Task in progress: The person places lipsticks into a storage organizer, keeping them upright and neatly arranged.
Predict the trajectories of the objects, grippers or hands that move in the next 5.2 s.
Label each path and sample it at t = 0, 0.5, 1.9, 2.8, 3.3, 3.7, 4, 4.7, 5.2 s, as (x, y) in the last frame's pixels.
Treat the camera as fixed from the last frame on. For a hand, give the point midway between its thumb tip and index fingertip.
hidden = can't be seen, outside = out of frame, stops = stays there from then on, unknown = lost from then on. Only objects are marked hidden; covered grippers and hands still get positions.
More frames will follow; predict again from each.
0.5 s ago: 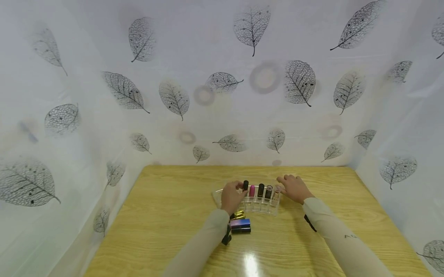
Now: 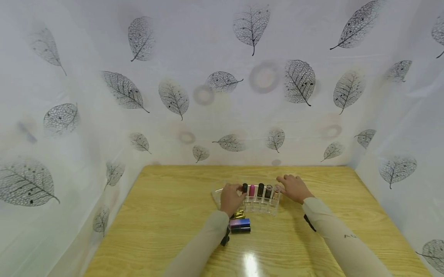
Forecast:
black lipstick with rose-gold end: (240, 230) (240, 230) (245, 230) (245, 237) (247, 222) (248, 209) (247, 200) (241, 185) (242, 185)
left hand: (245, 192) (241, 192) (243, 231) (246, 238) (250, 224) (253, 210) (252, 199) (244, 182) (245, 182)

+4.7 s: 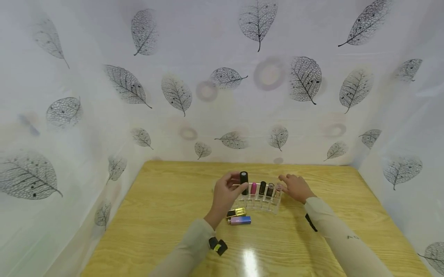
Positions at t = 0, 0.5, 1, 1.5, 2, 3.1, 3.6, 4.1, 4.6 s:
left hand: (247, 180) (248, 180) (249, 181) (250, 180) (246, 181) (251, 190) (252, 191) (251, 191) (244, 186)
right hand: (279, 183) (282, 177) (265, 179) (247, 191) (254, 189) (253, 182) (248, 180) (258, 170) (283, 175)

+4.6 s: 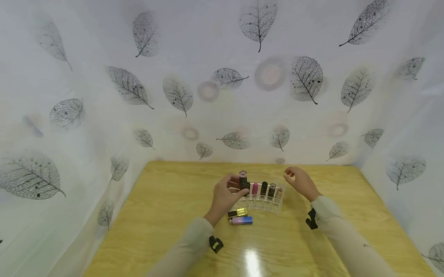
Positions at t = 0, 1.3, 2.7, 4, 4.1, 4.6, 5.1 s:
left hand: (246, 186) (240, 185) (241, 190) (247, 213) (248, 217) (247, 220) (247, 222)
right hand: (284, 175) (280, 183) stops

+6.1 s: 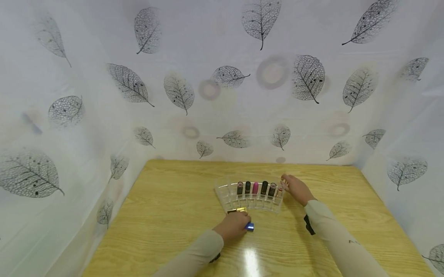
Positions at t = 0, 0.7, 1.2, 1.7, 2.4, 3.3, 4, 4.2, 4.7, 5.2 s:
blue and pink gradient lipstick: (248, 226) (248, 224) (249, 220) (234, 195) (230, 184) (239, 189) (245, 193) (248, 193) stops
left hand: (247, 228) (247, 226) (250, 221) (237, 196) (231, 184) (241, 190) (246, 194) (249, 195) stops
right hand: (281, 182) (282, 182) (282, 183) (282, 183) (282, 183) (282, 182) (264, 189) (253, 200) (252, 201) (256, 193)

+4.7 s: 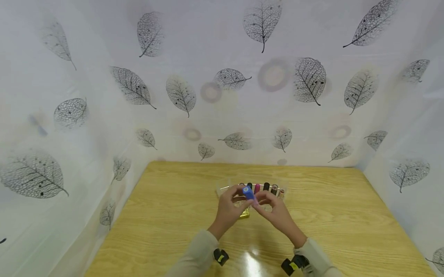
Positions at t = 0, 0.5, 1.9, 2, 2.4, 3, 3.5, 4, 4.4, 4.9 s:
blue and pink gradient lipstick: (250, 195) (251, 196) (243, 197) (242, 196) (234, 190) (232, 184) (234, 188) (235, 190) stops
left hand: (251, 196) (251, 198) (244, 198) (243, 197) (235, 191) (234, 185) (235, 190) stops
right hand: (253, 202) (258, 194) (284, 175) (285, 179) (283, 184) stops

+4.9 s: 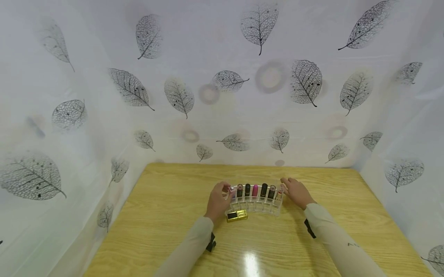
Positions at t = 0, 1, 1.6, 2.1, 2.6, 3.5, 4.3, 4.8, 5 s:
gold and black lipstick: (237, 215) (241, 214) (243, 217) (243, 219) (244, 217) (252, 202) stops
left hand: (233, 190) (241, 215) (239, 217) (239, 220) (244, 220) (254, 202) (254, 202) stops
right hand: (281, 184) (281, 184) (281, 185) (281, 184) (281, 185) (282, 184) (262, 199) (258, 202) (259, 204)

